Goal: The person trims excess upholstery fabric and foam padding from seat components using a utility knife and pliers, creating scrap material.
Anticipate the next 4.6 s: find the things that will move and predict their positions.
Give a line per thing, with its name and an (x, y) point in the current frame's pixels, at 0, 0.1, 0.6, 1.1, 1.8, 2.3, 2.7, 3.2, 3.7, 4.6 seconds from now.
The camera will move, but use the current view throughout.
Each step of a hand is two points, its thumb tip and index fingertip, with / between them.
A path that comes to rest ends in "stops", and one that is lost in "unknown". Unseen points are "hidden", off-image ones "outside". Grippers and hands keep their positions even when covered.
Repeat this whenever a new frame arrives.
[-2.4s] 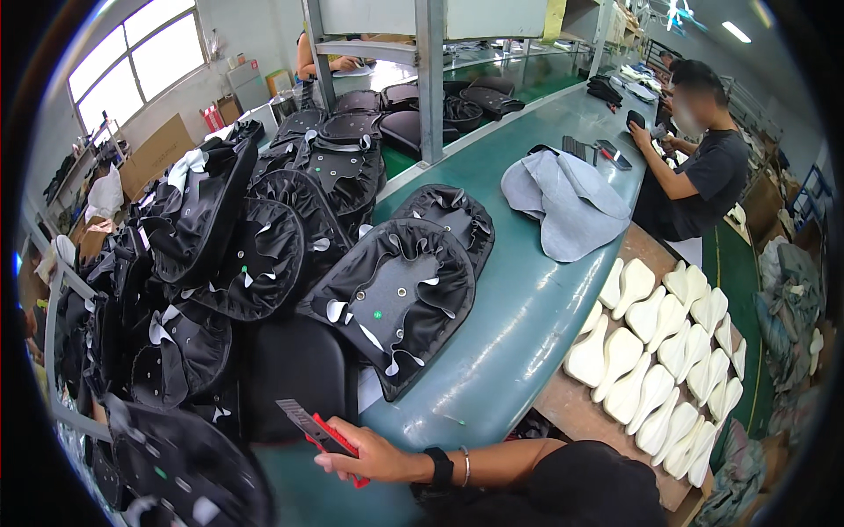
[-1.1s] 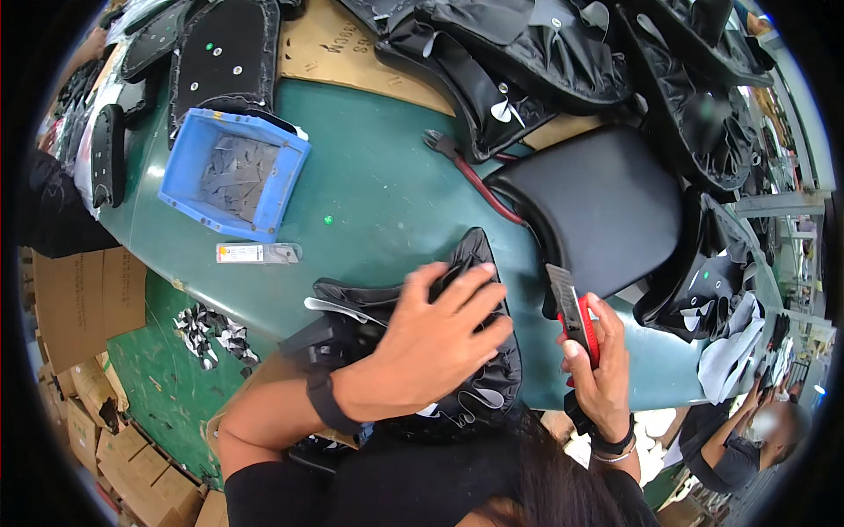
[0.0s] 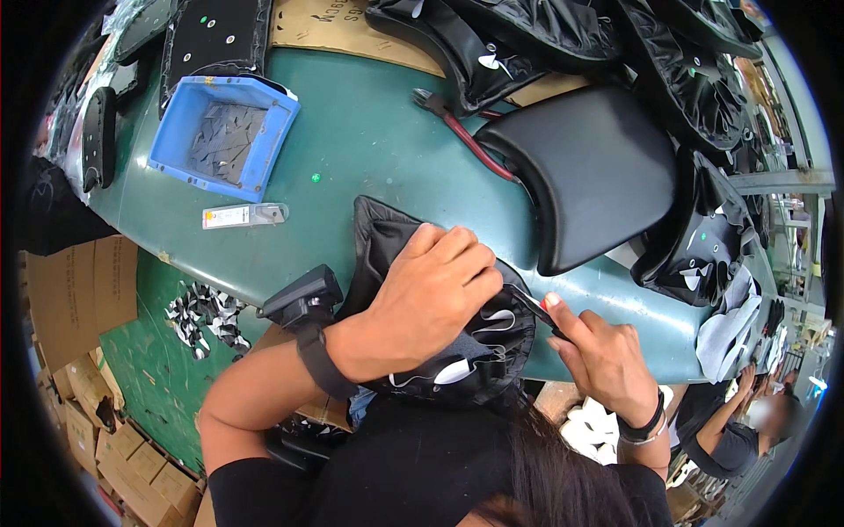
red utility knife: (538, 311) (541, 312) (545, 343) (535, 345) (519, 252) (513, 294) (489, 254) (521, 308) (524, 318) (527, 302)
black upholstered seat: (442, 316) (443, 316) (447, 321) (442, 315) (415, 297) (413, 302) (407, 301) (402, 279) (390, 271) (374, 242)
black and white fabric strip: hidden hidden (477, 291) (471, 283) (461, 245) (445, 234) (417, 231) (465, 303) (480, 302) (354, 258)
left hand: (484, 295)/(488, 283) (494, 294)/(483, 284) (473, 236)/(454, 257) (479, 227)/(460, 231) (451, 231)/(438, 219) (469, 241)/(440, 238) (443, 234)/(414, 241) (464, 316)/(445, 300) (478, 318)/(462, 306) (489, 279)/(465, 273)
right hand: (554, 343)/(548, 297) (555, 342)/(548, 295) (546, 372)/(554, 323) (531, 367)/(546, 314) (537, 287)/(530, 228) (519, 327)/(525, 274) (510, 287)/(504, 234) (536, 338)/(529, 290) (542, 345)/(535, 304) (537, 332)/(534, 287)

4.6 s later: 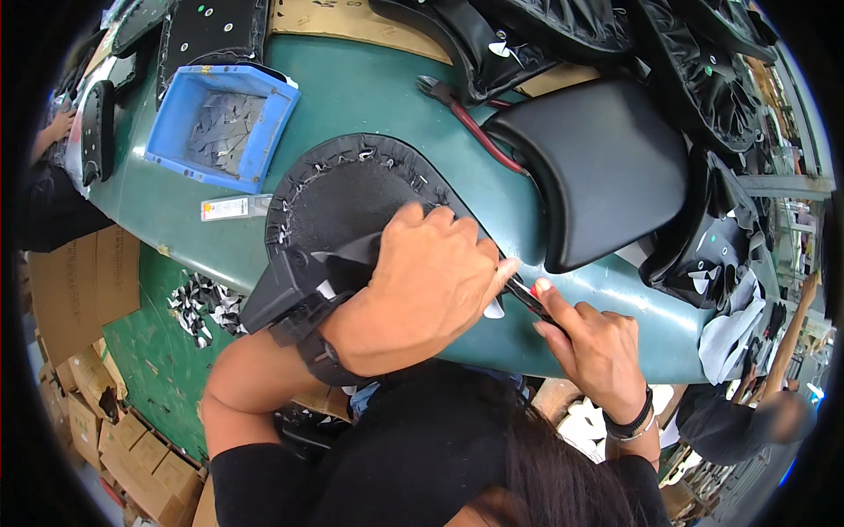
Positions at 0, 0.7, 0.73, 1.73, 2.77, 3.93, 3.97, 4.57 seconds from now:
red utility knife: (533, 300) (518, 328) (517, 318) (513, 312) (537, 269) (542, 308) (542, 307) (550, 281)
black upholstered seat: (376, 237) (389, 237) (390, 238) (420, 267) (424, 259) (424, 305) (428, 309) (419, 322)
black and white fabric strip: (356, 253) (437, 256) (438, 255) (457, 189) (357, 216) (363, 195) (351, 202) hidden
left hand: (494, 277)/(470, 270) (450, 262)/(412, 247) (458, 263)/(419, 247) (475, 127)/(438, 153) (497, 274)/(460, 264) (267, 94)/(308, 189) (184, 67)/(232, 160) (379, 301)/(358, 278)
right hand: (542, 331)/(540, 285) (518, 350)/(527, 300) (517, 345)/(529, 295) (523, 331)/(521, 279) (543, 298)/(550, 246) (541, 335)/(549, 285) (539, 341)/(552, 291) (529, 309)/(532, 287)

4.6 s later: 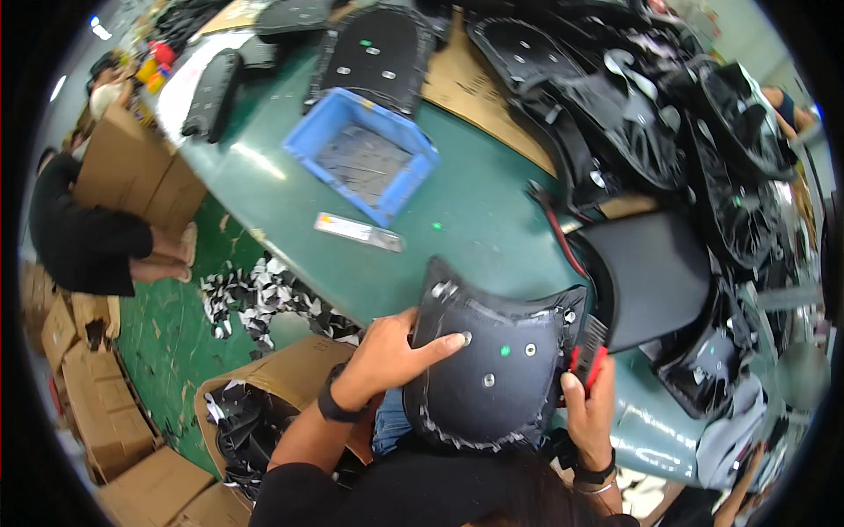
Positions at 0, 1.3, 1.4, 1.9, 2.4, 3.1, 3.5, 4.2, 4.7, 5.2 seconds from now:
red utility knife: (589, 356) (628, 357) (594, 352) (573, 336) (581, 407) (580, 388) (587, 370) (573, 400) (578, 355) (573, 377)
black upholstered seat: (491, 362) (336, 39) stops
black upholstered seat: (644, 274) (516, 339) (497, 338) (507, 340) (517, 342) (518, 359) (502, 347) (524, 351) (504, 335) (496, 311)
black and white fabric strip: hidden hidden hidden hidden hidden (574, 326) (533, 392) (565, 313) (562, 293) (463, 299)
left hand: (459, 341)/(438, 321) (490, 313)/(459, 288) (486, 318)/(447, 296) (529, 357)/(542, 344) (523, 355)/(546, 338) (578, 301)/(556, 309) (561, 348)/(548, 330) (581, 266)/(566, 276) (592, 270)/(568, 275) (541, 361)/(530, 349)
right hand: (570, 375)/(574, 359) (610, 370)/(617, 345) (572, 370)/(585, 341) (582, 368)/(581, 319) (582, 438)/(592, 399) (574, 417)/(588, 373) (584, 402)/(594, 357) (565, 416)/(588, 377) (571, 380)/(583, 341) (572, 400)/(572, 358)

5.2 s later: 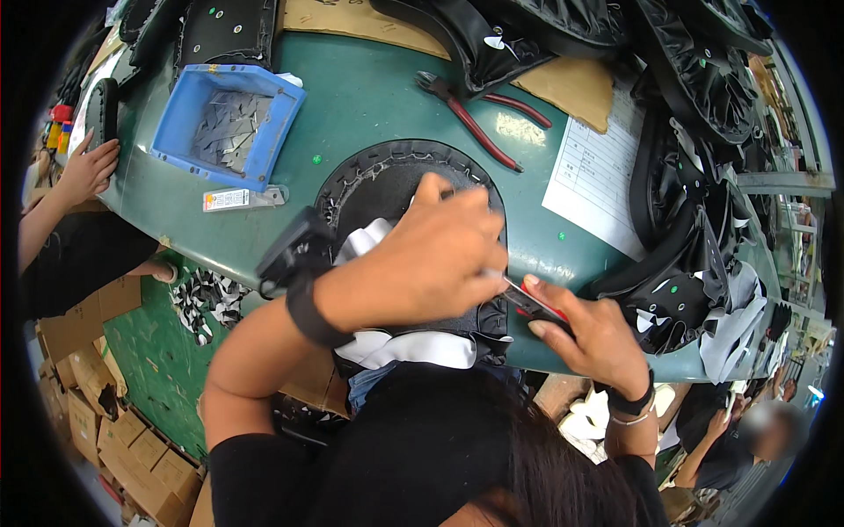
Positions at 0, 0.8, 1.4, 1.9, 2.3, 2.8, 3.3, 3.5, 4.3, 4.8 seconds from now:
red utility knife: (533, 303) (542, 337) (522, 286) (531, 259) (489, 295) (490, 308) (493, 342) (539, 314) (567, 251) (566, 249)
black upholstered seat: (411, 244) (410, 225) (417, 242) (391, 246) (399, 234) (384, 238) (382, 245) (383, 246) (435, 294) (428, 290)
black and white fabric strip: (367, 241) (468, 267) (452, 168) (368, 190) (432, 172) (362, 186) (414, 258) (412, 334) (436, 258) (437, 266)
left hand: (484, 293)/(466, 281) (513, 250)/(462, 249) (453, 103)/(426, 151) (493, 220)/(467, 218) (451, 57)/(480, 94) (443, 311)/(409, 295) (417, 215)/(384, 214) (396, 318)/(375, 308) (502, 324)/(492, 311) (510, 356)/(508, 333)
right hand: (537, 330)/(526, 280) (533, 362)/(549, 310) (513, 331)/(536, 273) (531, 289)/(539, 235) (493, 322)/(492, 272) (494, 337)/(489, 283) (509, 372)/(504, 324) (553, 335)/(537, 289) (516, 302)/(568, 239) (526, 294)/(559, 244)

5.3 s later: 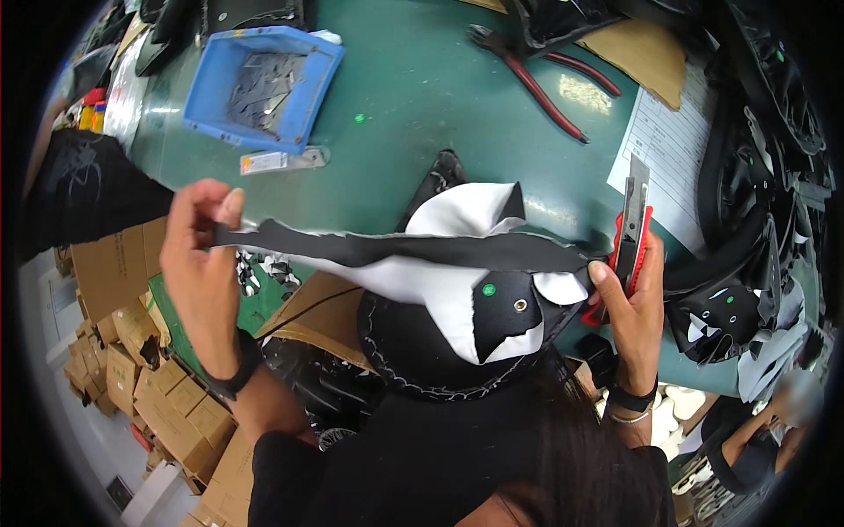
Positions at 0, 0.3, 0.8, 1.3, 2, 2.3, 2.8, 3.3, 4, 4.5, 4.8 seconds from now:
red utility knife: (628, 237) (625, 252) (624, 250) (628, 266) (617, 189) (617, 189) (617, 189) (617, 189) (617, 189) (627, 199) (661, 310)
black upholstered seat: (468, 296) (404, 405) (425, 421) (482, 336) (474, 220) (461, 217) (460, 217) (448, 218) (461, 218) (492, 239) (490, 240)
black and white fabric strip: (396, 257) (347, 332) (420, 321) (436, 285) (377, 284) (375, 286) (374, 287) (374, 288) (376, 285) (376, 277) (369, 266)
left hand: (235, 197)/(228, 196) (113, 427)/(92, 251) (317, 395)/(304, 347) (350, 287)/(325, 255) (534, 337)/(549, 316) (535, 332)/(551, 312) (540, 329)/(552, 317) (544, 329)/(555, 316) (535, 330)/(575, 275) (552, 304)/(551, 280) (552, 313)/(539, 300)
right hand: (592, 263)/(620, 224) (595, 258)/(621, 222) (590, 257)/(619, 216) (580, 284)/(614, 238) (588, 290)/(588, 277) (586, 299)/(593, 294) (589, 291)/(599, 291) (592, 294)/(598, 282) (578, 326)/(579, 297) (607, 246)/(633, 195) (626, 340)/(649, 301)

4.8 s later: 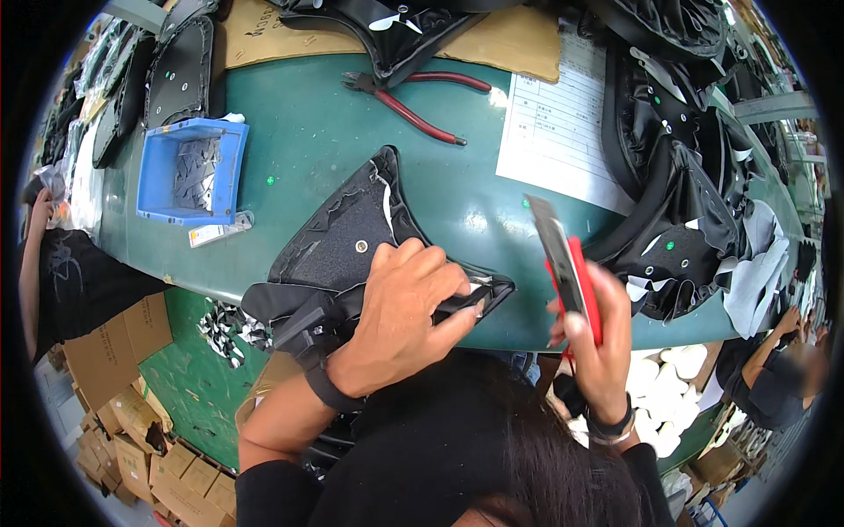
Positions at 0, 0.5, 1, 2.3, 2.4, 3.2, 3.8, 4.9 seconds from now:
red utility knife: (567, 270) (510, 318) (508, 307) (476, 285) (468, 283) outside (631, 446) (564, 235)
black upholstered seat: (365, 250) (364, 256) (354, 265) (358, 261) (353, 259) (495, 523) outside hidden
black upholstered seat: (663, 245) (663, 245) (663, 245) (663, 245) (663, 245) (663, 245) (663, 245) (432, 268)
black and white fabric strip: (293, 300) (301, 299) (428, 280) (274, 305) (276, 310) (517, 372) hidden hidden
left hand: (473, 308)/(454, 298) (469, 306)/(432, 314) (423, 284)/(411, 284) (223, 295)/(201, 275) (252, 289)/(236, 268) (507, 372)/(515, 360) (524, 370)/(534, 352) (465, 275)/(480, 244)
right hand: (563, 315)/(578, 270) (529, 360)/(526, 322) (536, 347)/(538, 303) (437, 314)/(474, 279) (428, 314)/(467, 277) (481, 521)/(470, 518) (608, 414)/(610, 411) (563, 271)/(567, 215)

